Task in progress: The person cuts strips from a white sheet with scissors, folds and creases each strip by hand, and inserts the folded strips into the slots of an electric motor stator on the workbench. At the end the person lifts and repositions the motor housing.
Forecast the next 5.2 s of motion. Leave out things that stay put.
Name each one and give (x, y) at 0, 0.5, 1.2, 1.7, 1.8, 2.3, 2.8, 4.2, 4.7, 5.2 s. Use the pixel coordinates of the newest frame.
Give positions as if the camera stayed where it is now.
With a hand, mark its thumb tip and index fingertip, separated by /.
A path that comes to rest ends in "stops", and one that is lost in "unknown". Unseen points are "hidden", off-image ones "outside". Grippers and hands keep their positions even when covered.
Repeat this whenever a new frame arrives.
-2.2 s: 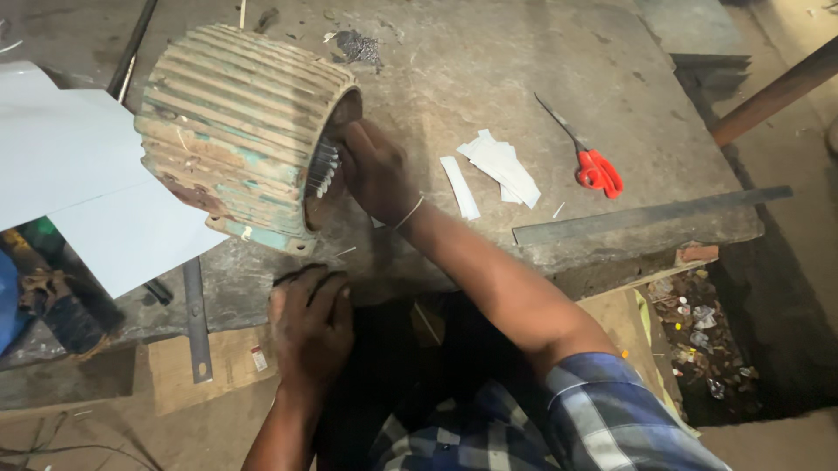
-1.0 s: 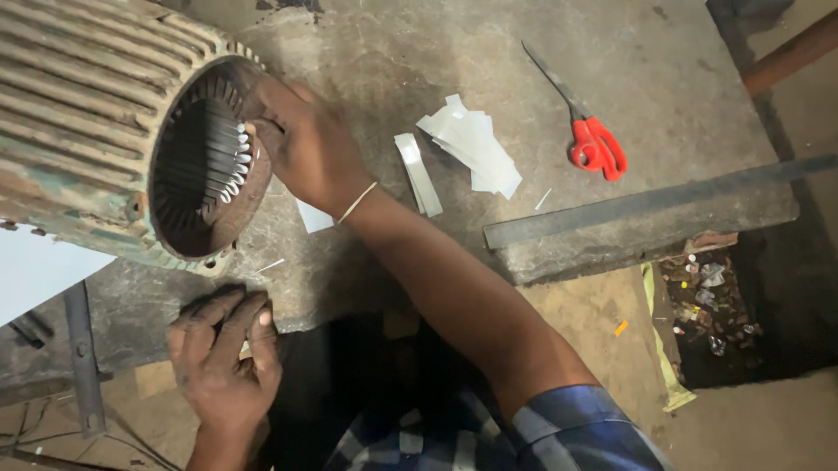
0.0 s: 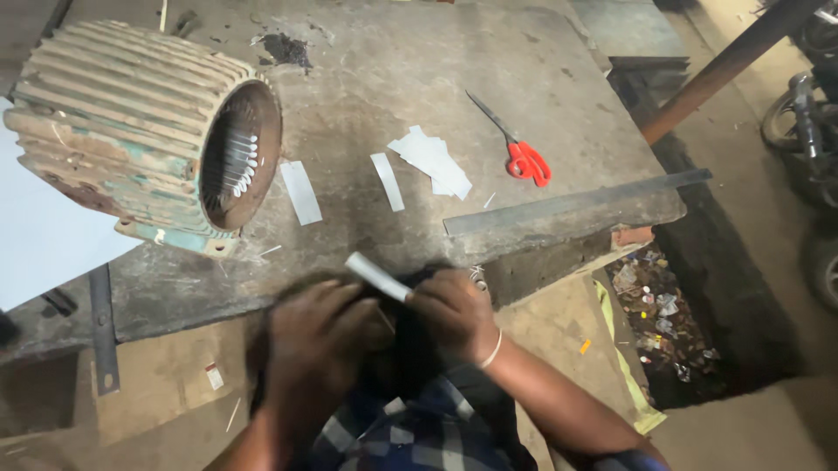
red-handled scissors: (516, 149) (515, 146) (498, 337) (476, 364) (475, 363) (513, 341) (531, 151) (527, 160) stops
white insulation strip: (378, 277) (411, 304) (439, 292) (456, 301) (458, 303) (452, 313) (393, 378) (390, 382) (392, 381) (376, 378)
left hand: (361, 337)/(365, 304) (408, 313)/(413, 302) (438, 297)/(437, 292) (457, 306)/(448, 301) (459, 308)/(450, 303) (447, 317)/(446, 307) (388, 344)/(390, 327) (375, 353)/(376, 336) stops
right hand: (417, 304)/(409, 292) (516, 162)/(530, 159) (502, 367)/(501, 340) (474, 398)/(469, 375) (475, 398)/(471, 375) (513, 372)/(509, 351) (538, 155)/(556, 153) (397, 343)/(393, 333) (402, 340)/(400, 332) (400, 343)/(396, 339)

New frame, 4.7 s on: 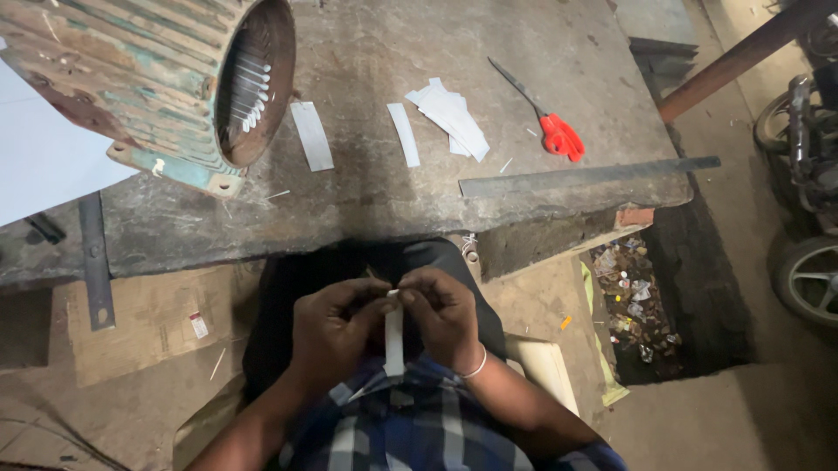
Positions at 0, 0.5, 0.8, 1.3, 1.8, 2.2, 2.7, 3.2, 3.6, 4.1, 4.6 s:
white insulation strip: (394, 335) (380, 330) (385, 317) (397, 309) (426, 271) (395, 332) (399, 337) (400, 341) (399, 341) (395, 324) (388, 271)
left hand: (387, 302)/(385, 289) (384, 301)/(384, 294) (386, 311)/(387, 301) (390, 321)/(391, 311) (379, 306)/(379, 301) (383, 302)/(386, 287) (389, 307)/(389, 294) (390, 305)/(390, 293) (390, 306)/(386, 295) (394, 304)/(390, 297) (432, 315)/(432, 310)
right hand: (406, 296)/(404, 288) (405, 298)/(402, 293) (402, 305)/(399, 300) (401, 313)/(399, 307) (426, 275)/(439, 261) (399, 306)/(403, 285) (404, 306)/(405, 292) (403, 301)/(403, 294) (405, 300)/(406, 294) (411, 306)/(410, 299) (440, 314)/(436, 309)

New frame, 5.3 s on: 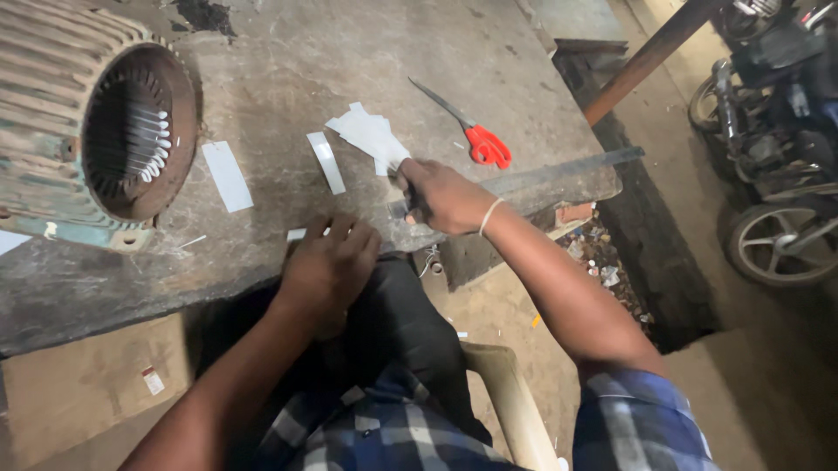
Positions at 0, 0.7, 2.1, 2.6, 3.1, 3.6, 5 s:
long steel ruler: (526, 181) (540, 181) (545, 177) (534, 181) (536, 180) (534, 165) (520, 168)
white insulation strip: (300, 235) (386, 215) (396, 213) (398, 210) (400, 210) (399, 215) (377, 317)
left hand: (344, 283)/(367, 241) (407, 249)/(415, 209) (387, 254)/(402, 224) (407, 248)/(416, 209) (406, 251)/(413, 211) (403, 258)/(406, 241) (358, 303)/(349, 282)
right hand: (409, 219)/(405, 185) (426, 211)/(420, 197) (439, 191)/(440, 182) (426, 213)/(417, 199) (421, 207)/(415, 196) (423, 211)/(412, 191) (373, 282)/(369, 287)

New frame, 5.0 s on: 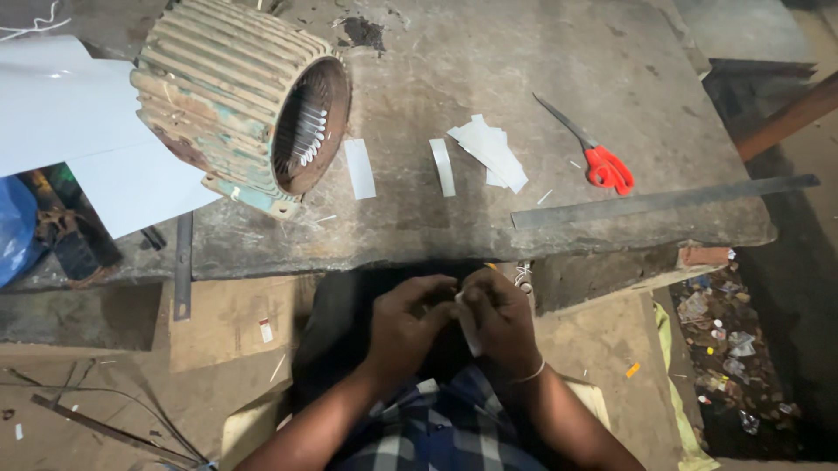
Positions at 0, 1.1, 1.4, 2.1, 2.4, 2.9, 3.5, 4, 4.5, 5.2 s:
white insulation strip: (467, 323) (417, 301) (410, 310) (359, 277) (325, 254) (304, 232) (303, 172) (297, 169) stops
left hand: (453, 305)/(448, 284) (412, 307)/(413, 292) (401, 310)/(408, 292) (343, 282)/(350, 271) (323, 256)/(318, 249) (291, 232)/(296, 220) (277, 223)/(276, 211) (276, 225)/(279, 211) (272, 221)/(275, 208) (269, 216)/(265, 207)
right hand: (469, 290)/(464, 294) (419, 317)/(415, 301) (415, 311)/(412, 298) (366, 289)/(364, 272) (335, 267)/(334, 251) (316, 248)/(311, 230) (308, 179)/(310, 180) (306, 180)/(304, 178) (302, 176)/(303, 170) (302, 181)/(308, 179)

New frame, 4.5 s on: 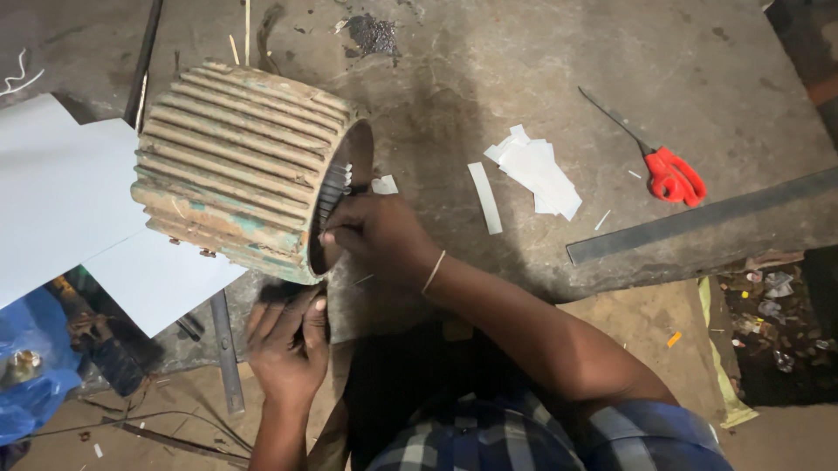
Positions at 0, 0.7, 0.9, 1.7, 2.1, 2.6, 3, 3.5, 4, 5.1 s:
red-handled scissors: (657, 160) (657, 160) (657, 160) (657, 160) (657, 160) (657, 160) (657, 160) (657, 160) (670, 140) (544, 388)
white insulation strip: hidden hidden hidden hidden hidden hidden (478, 231) (508, 375) (482, 353) (533, 342)
left hand: (313, 302)/(315, 286) (308, 290)/(301, 280) (309, 291)/(304, 285) (313, 290)/(309, 281) (314, 291)/(308, 283) (306, 294)/(304, 292) (318, 310)/(316, 298) (502, 379)/(502, 363) (484, 360)/(484, 344) (531, 345)/(522, 330)
right hand: (336, 237)/(336, 230) (337, 243)/(342, 237) (348, 240)/(348, 236) (345, 239)/(344, 225) (345, 230)/(349, 204) (403, 219)/(395, 204) (493, 333)/(496, 271) (607, 261)/(619, 256) (685, 158)/(696, 151) (537, 425)/(539, 407)

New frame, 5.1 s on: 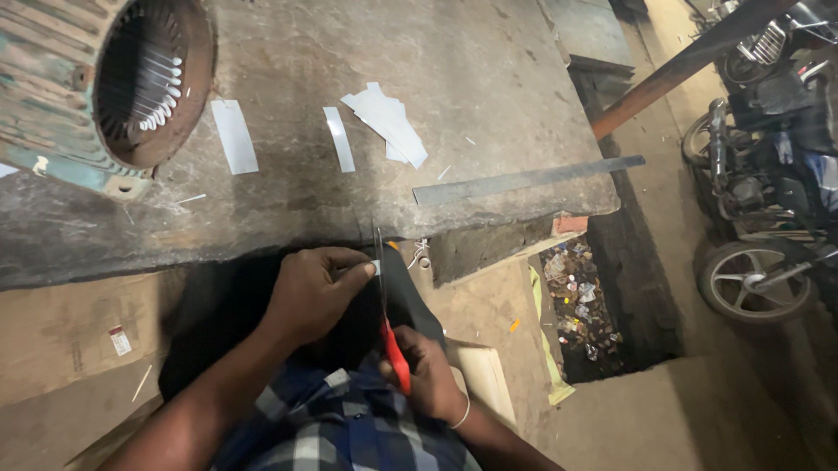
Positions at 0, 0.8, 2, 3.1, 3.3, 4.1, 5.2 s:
red-handled scissors: (389, 334) (495, 131) (486, 128) stops
white insulation strip: (372, 268) (344, 296) (321, 348) (302, 348) (307, 337) (296, 332) (322, 355)
left hand: (369, 268)/(363, 261) (335, 296)/(334, 288) (313, 316)/(313, 297) (307, 326)/(302, 317) (306, 327)/(301, 322) (284, 312)/(280, 304) (314, 324)/(314, 310)
right hand: (380, 367)/(383, 351) (505, 144)/(517, 142) (336, 309)/(335, 295) (324, 322)/(322, 313) (322, 324)/(317, 318) (311, 349)/(309, 324) (324, 326)/(334, 315)

